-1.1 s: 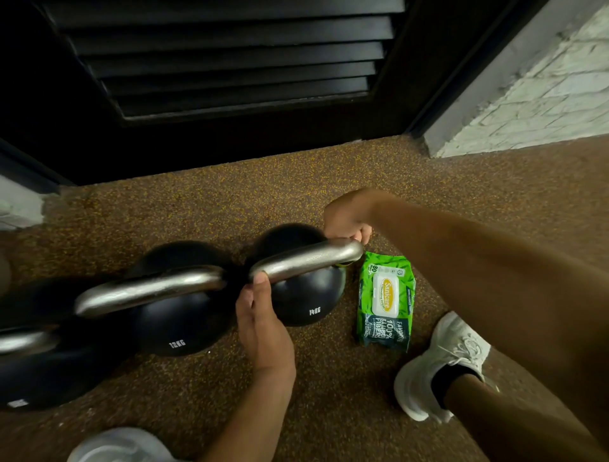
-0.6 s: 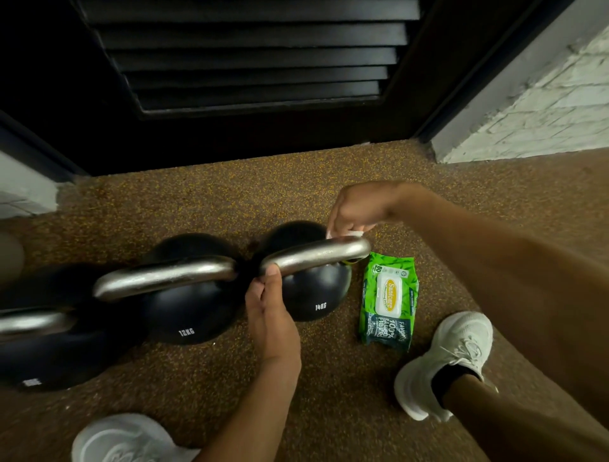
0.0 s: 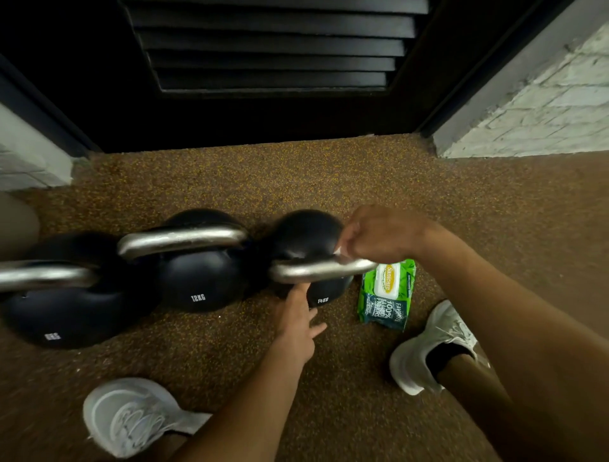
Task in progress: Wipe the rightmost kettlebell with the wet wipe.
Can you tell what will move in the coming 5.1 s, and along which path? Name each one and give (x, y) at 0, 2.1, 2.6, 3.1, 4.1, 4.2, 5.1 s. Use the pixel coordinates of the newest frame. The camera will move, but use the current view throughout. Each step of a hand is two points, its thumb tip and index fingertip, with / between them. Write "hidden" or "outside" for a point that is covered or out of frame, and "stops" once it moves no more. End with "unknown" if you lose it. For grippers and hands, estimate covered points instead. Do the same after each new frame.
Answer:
black 14 kg kettlebell with yellow bands: (310, 257) hidden hidden (313, 279) (314, 285) (311, 285) (308, 261)
white wet wipe: (340, 252) (265, 308) (296, 339) (355, 314) (358, 278) (357, 277) (336, 265)
right hand: (344, 245)/(331, 252) (275, 316)/(271, 311) (320, 368)/(305, 349) (379, 326)/(350, 308) (365, 280)/(362, 286) (359, 279)/(362, 288) (355, 278)/(339, 275)

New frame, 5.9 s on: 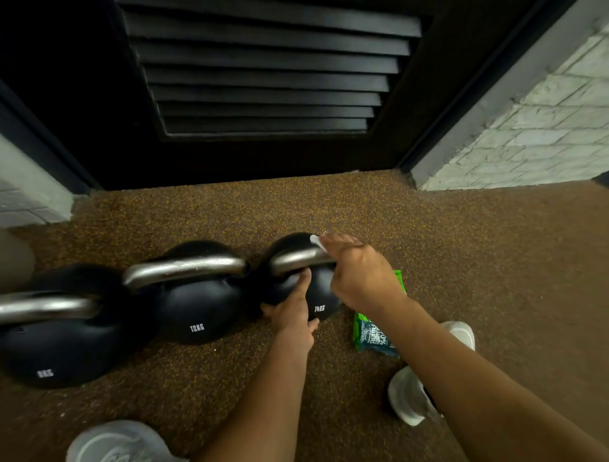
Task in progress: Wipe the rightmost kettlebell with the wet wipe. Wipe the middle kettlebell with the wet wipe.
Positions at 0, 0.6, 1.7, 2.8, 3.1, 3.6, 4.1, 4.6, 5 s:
white wet wipe: (317, 242) (277, 253) (269, 271) (235, 256) (193, 261) (171, 268) (153, 271) (146, 274) (146, 266)
left hand: (312, 268)/(273, 298) (311, 314)/(270, 302) (266, 313)/(271, 291) (175, 321)/(188, 314) (170, 318)/(169, 309) (194, 312)/(143, 314) (215, 310)/(147, 310) (216, 310)/(147, 311) (216, 311)/(152, 314)
right hand: (336, 268)/(320, 233) (311, 281)/(281, 256) (288, 257)/(274, 255) (248, 253)/(247, 250) (198, 268)/(205, 258) (177, 274)/(160, 246) (164, 275)/(138, 253) (153, 274)/(130, 247) (174, 278)/(142, 254)

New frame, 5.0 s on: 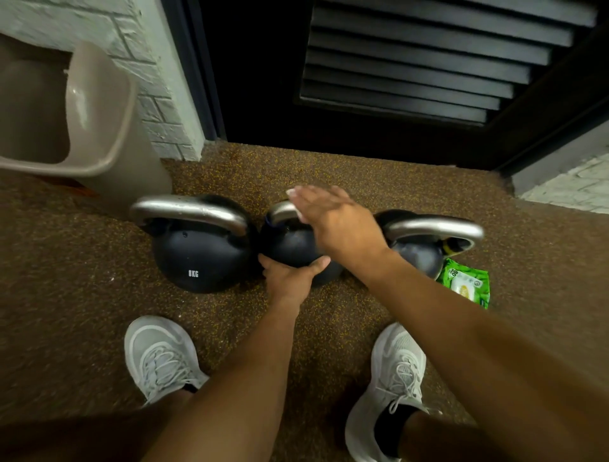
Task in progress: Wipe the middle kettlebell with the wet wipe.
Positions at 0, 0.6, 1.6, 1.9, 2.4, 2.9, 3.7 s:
white wet wipe: (295, 201) hidden hidden (341, 205) (362, 238) (346, 248) (347, 239)
right hand: (314, 218)/(294, 190) (280, 211)/(267, 193) (295, 212)/(272, 187) (354, 226)/(343, 194) (363, 237)/(361, 221) (345, 252)/(347, 238) (358, 237)/(352, 227)

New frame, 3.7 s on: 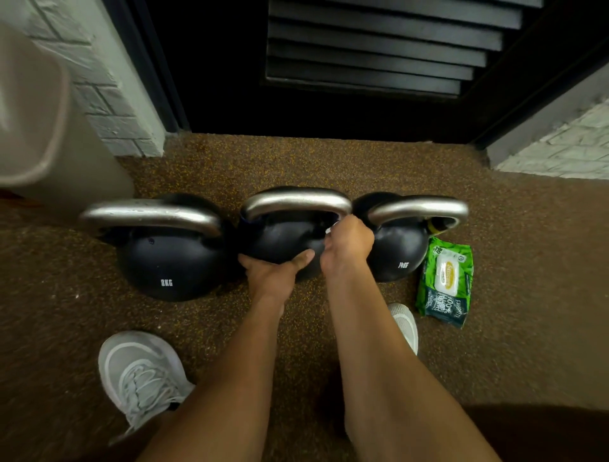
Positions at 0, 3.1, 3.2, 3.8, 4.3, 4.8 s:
white wet wipe: (330, 229) (265, 218) (293, 227) (327, 229) (280, 223) (263, 267)
right hand: (341, 225)/(334, 216) (271, 231)/(274, 215) (300, 237)/(303, 222) (325, 241)/(319, 231) (279, 247)/(268, 230) (271, 255)/(265, 252)

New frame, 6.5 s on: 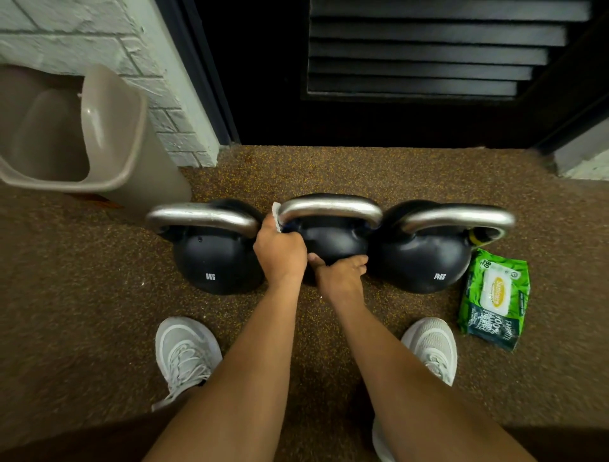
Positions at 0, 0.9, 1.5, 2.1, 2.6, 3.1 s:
white wet wipe: (277, 214) (286, 203) (350, 217) (388, 210) (373, 196) (333, 199)
left hand: (282, 233)/(284, 212) (282, 212)/(291, 196) (369, 179)/(359, 199) (385, 201)/(379, 207) (361, 188)/(367, 198) (320, 190)/(335, 193)

